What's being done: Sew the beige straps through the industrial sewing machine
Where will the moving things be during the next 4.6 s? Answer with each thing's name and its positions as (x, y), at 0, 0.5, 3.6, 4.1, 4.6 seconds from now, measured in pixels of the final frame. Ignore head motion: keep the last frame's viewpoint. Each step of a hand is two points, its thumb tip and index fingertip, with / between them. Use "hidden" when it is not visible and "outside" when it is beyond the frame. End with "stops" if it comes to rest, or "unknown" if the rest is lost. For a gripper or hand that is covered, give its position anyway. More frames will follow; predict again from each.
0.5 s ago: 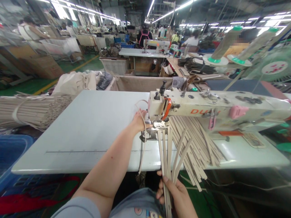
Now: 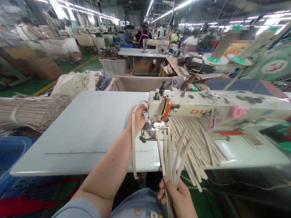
bunch of beige straps: (170, 168) (168, 166) (195, 162) (194, 168) (175, 169)
right hand: (163, 173)/(160, 179) (159, 166)/(159, 170) (192, 163)/(192, 170) (188, 173)/(188, 169) (167, 175)/(166, 184)

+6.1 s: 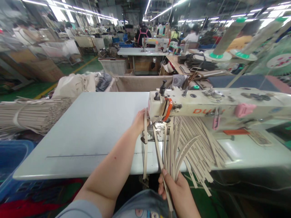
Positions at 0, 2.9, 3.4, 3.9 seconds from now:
right hand: (162, 164)/(161, 178) (162, 166)/(164, 170) stops

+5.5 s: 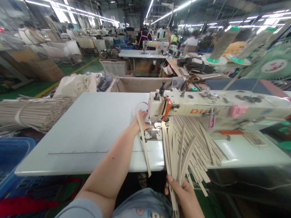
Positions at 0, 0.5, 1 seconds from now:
right hand: (168, 170)/(168, 186) (169, 176)/(172, 196) (164, 175)/(162, 175)

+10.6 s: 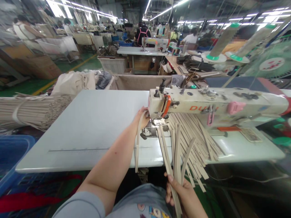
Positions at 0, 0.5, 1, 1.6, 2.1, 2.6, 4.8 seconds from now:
bunch of beige straps: (176, 171) (173, 165) (169, 162) (170, 161) (171, 162) (174, 165) (170, 162)
long beige strap: hidden hidden (140, 138) (140, 139) (144, 141) (149, 141) hidden
right hand: (167, 172)/(164, 177) (163, 166)/(162, 172) (159, 162)/(160, 173) (159, 161)/(160, 174) (161, 163)/(162, 177) (166, 166)/(163, 175) (161, 163)/(162, 164)

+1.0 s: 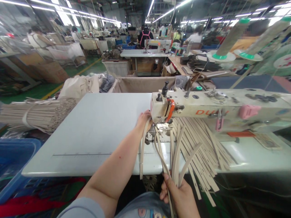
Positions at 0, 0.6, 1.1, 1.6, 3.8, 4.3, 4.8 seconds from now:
bunch of beige straps: (174, 170) (174, 169) (176, 171) (179, 174) (175, 170) stops
long beige strap: (143, 142) (143, 143) (147, 145) (152, 146) hidden (149, 142) (148, 141)
left hand: (152, 119)/(155, 120) (152, 119)/(154, 119) (154, 134)/(155, 117) (155, 134)/(155, 116) unknown
right hand: (163, 170)/(165, 181) (163, 169)/(164, 183) (165, 172)/(166, 186) (171, 175)/(168, 184) (165, 171)/(167, 172) (164, 168)/(166, 172) (166, 171)/(166, 174)

